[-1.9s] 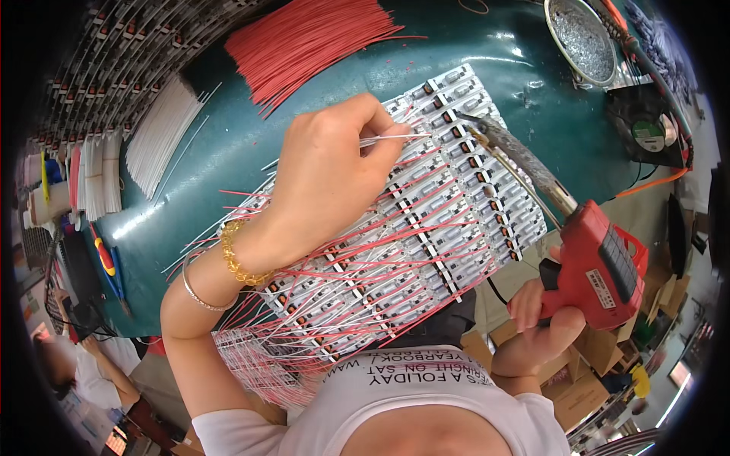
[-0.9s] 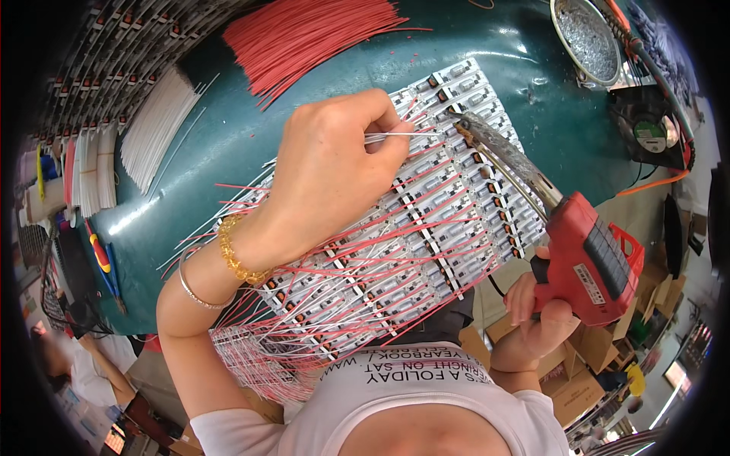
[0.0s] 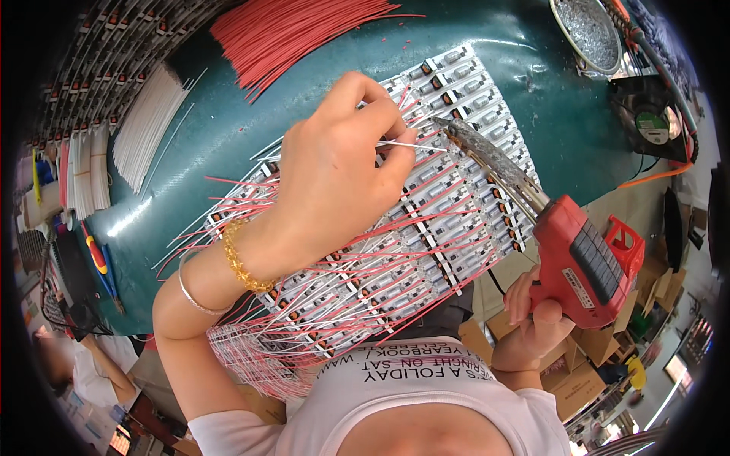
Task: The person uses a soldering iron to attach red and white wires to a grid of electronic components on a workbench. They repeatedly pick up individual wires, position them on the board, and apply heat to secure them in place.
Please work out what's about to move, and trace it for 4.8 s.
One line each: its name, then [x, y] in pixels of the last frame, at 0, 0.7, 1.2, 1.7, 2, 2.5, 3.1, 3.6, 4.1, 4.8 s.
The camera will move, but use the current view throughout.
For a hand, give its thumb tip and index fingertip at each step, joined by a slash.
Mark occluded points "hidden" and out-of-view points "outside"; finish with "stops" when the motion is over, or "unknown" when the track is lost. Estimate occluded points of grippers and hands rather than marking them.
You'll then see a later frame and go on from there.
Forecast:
red soldering gun: [563, 227] [578, 232] [589, 241] [571, 247] [569, 250] [584, 257] [561, 266] [581, 268] [592, 276] [565, 272]
few thin white wires: [392, 142] [394, 141] [390, 139] [396, 168] [396, 169] [401, 161] [409, 171] [411, 172] hidden hidden
left hand: [405, 136]/[390, 136] [406, 135]/[391, 136] [400, 131]/[393, 135] [406, 153]/[397, 159] [408, 153]/[396, 159] [414, 161]/[396, 161] [415, 164]/[405, 160] [418, 166]/[411, 159] [388, 120]/[388, 111] [437, 177]/[434, 180]
right hand: [554, 309]/[536, 255] [560, 318]/[545, 245] [575, 326]/[551, 246] [560, 333]/[540, 264] [557, 328]/[534, 268] [565, 334]/[544, 261] [526, 332]/[539, 286] [557, 347]/[548, 266] [573, 348]/[552, 272] [551, 347]/[537, 287]

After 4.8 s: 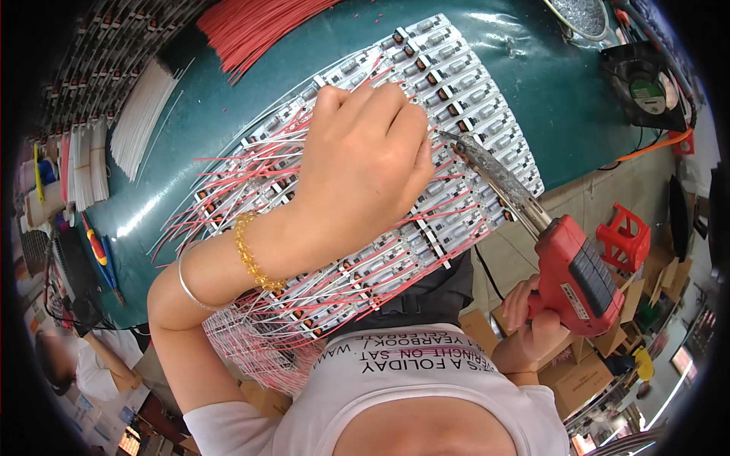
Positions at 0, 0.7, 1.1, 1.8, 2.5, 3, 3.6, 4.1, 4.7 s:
red soldering gun: [563, 244] [585, 247] [582, 244] [586, 248] [584, 239] [588, 234] [591, 243] [572, 270] [577, 271]
small bunch of white wires: hidden hidden hidden hidden hidden [159, 89] [248, 107] [352, 169] [355, 173]
left hand: [416, 145]/[411, 146] [396, 176]/[404, 166] outside outside outside [159, 103]/[154, 92] [251, 113]/[256, 112] [414, 159]/[399, 158] [419, 162]/[405, 162]
right hand: [551, 326]/[535, 264] [567, 327]/[547, 246] [558, 330]/[540, 245] [561, 329]/[543, 250] [565, 318]/[545, 245] [566, 305]/[549, 241] [567, 314]/[550, 248] [554, 347]/[538, 268] [548, 348]/[539, 272]

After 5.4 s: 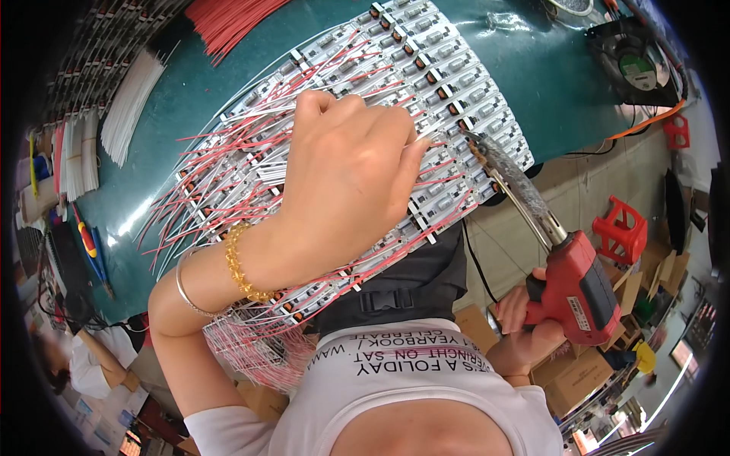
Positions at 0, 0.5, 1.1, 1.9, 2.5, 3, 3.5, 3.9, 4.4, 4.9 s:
red soldering gun: [573, 258] [564, 255] [582, 267] [562, 263] [563, 270] [581, 278] [556, 272] [566, 279] [565, 282] [572, 285]
small bunch of white wires: [346, 155] [347, 156] [358, 164] [361, 166] [359, 168] [374, 176] [366, 184] [367, 183] [380, 194] [380, 195]
left hand: [418, 147]/[400, 154] [420, 146]/[403, 153] [431, 155]/[415, 160] [430, 157]/[413, 164] [429, 157]/[410, 165] [440, 170]/[425, 175] [438, 171]/[425, 182] [438, 171]/[424, 180] [445, 184]/[435, 192] [441, 183]/[435, 192]
right hand: [556, 339]/[537, 257] [544, 336]/[528, 266] [560, 344]/[539, 266] [539, 339]/[529, 271] [542, 347]/[534, 271] [558, 350]/[542, 273] [543, 353]/[529, 279] [546, 355]/[535, 278] [550, 354]/[534, 287] [550, 354]/[540, 287]

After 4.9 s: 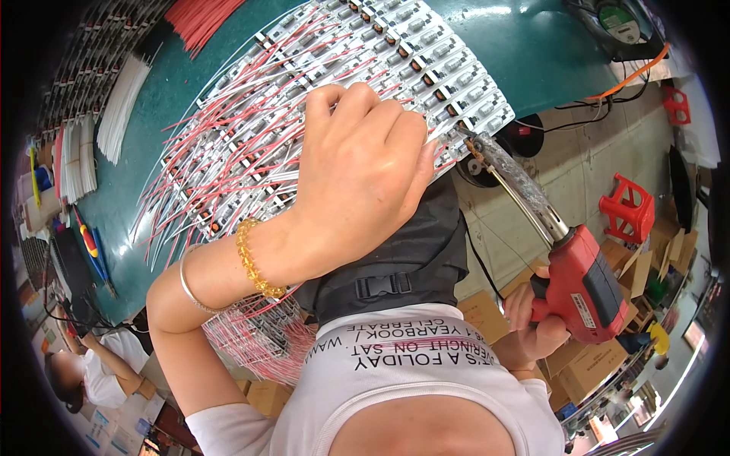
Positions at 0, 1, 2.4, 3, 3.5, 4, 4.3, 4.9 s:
red soldering gun: [577, 252] [583, 262] [542, 119] [570, 132] [561, 106] [572, 89] [583, 109] [555, 109]
circuit board panel with red and white wires: [336, 135] [336, 135] [336, 135] [327, 116] [169, 362] [229, 317] [231, 325] [231, 325]
small bunch of white wires: [354, 161] [361, 173] [212, 62] [250, 20] [115, 280] hidden hidden hidden
left hand: [419, 144]/[410, 152] [432, 154]/[421, 164] [232, 44]/[228, 49] [262, 4]/[257, 21] [111, 283]/[117, 282] [201, 323]/[207, 322] [194, 313]/[197, 313] unknown
right hand: [557, 331]/[543, 258] [563, 337]/[544, 262] [481, 152]/[487, 141] [480, 147]/[528, 124] [483, 136]/[521, 102] [502, 119]/[529, 91] [513, 135]/[543, 105] [504, 143]/[525, 113]

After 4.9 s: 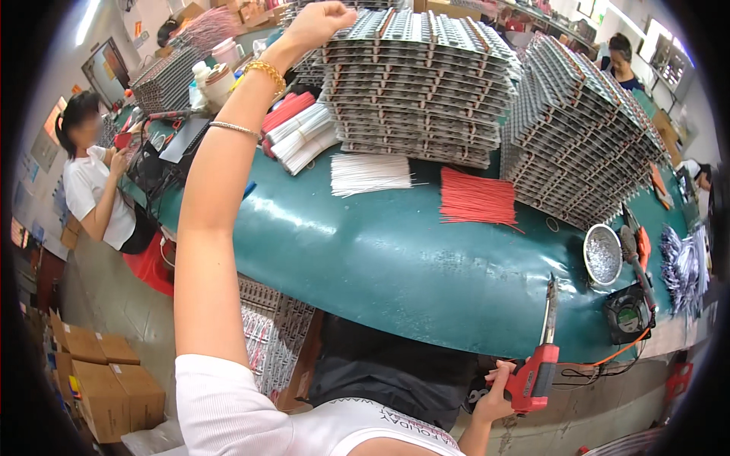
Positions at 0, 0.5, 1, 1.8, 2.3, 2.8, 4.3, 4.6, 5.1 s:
red soldering gun: [544, 358] [547, 356] [557, 372] [578, 411] [565, 349] [557, 371] [517, 325] [519, 332] [525, 347]
circuit board panel: [411, 27] [405, 38] [405, 47] [494, 303] [493, 309] [492, 297] stops
small bunch of white wires: hidden [293, 61] [299, 97] [429, 368] [369, 276] [394, 240] [404, 249] [396, 254] [397, 253]
left hand: [344, 23]/[336, 27] [302, 25]/[306, 30] [305, 53]/[311, 55] [430, 340]/[429, 341] [379, 278]/[376, 283] [418, 243]/[412, 242] [424, 248]/[416, 245] [423, 255]/[419, 250] [423, 255]/[417, 252]
right hand: [508, 367]/[527, 356] [510, 365]/[525, 354] [519, 375]/[532, 366] [541, 401]/[559, 398] [534, 360]/[556, 360] [508, 385]/[533, 362] [478, 359]/[500, 349] [484, 365]/[494, 352] [501, 388]/[497, 374]

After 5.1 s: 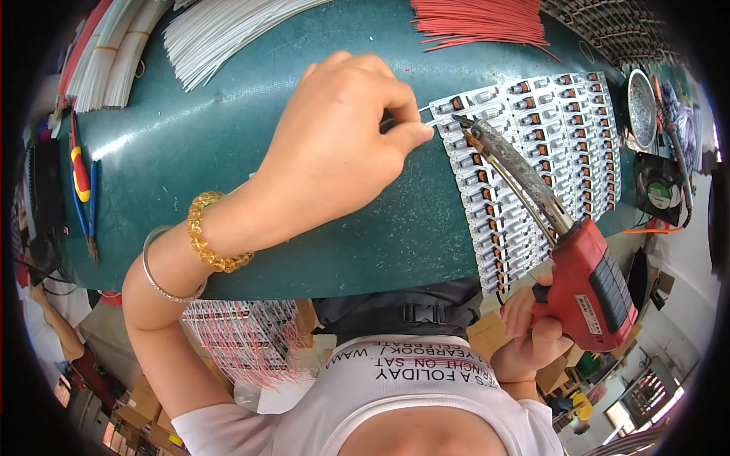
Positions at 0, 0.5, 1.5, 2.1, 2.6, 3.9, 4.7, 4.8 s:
red soldering gun: [582, 247] [580, 253] [590, 264] [564, 265] [565, 260] [569, 283] [577, 280] [577, 274]
small bunch of white wires: [359, 139] [362, 134] [361, 140] [356, 152] [353, 151] [360, 164] [356, 162] [352, 162]
left hand: [412, 128]/[398, 123] [416, 128]/[397, 130] [423, 133]/[402, 137] [420, 148]/[404, 154] [422, 147]/[404, 155] [435, 162]/[423, 162] [435, 157]/[427, 157] [438, 157]/[431, 156]
right hand: [563, 323]/[544, 272] [545, 331]/[543, 264] [560, 337]/[546, 265] [532, 343]/[535, 280] [545, 332]/[532, 281] [541, 361]/[533, 281] [545, 341]/[532, 279] [536, 333]/[532, 273]

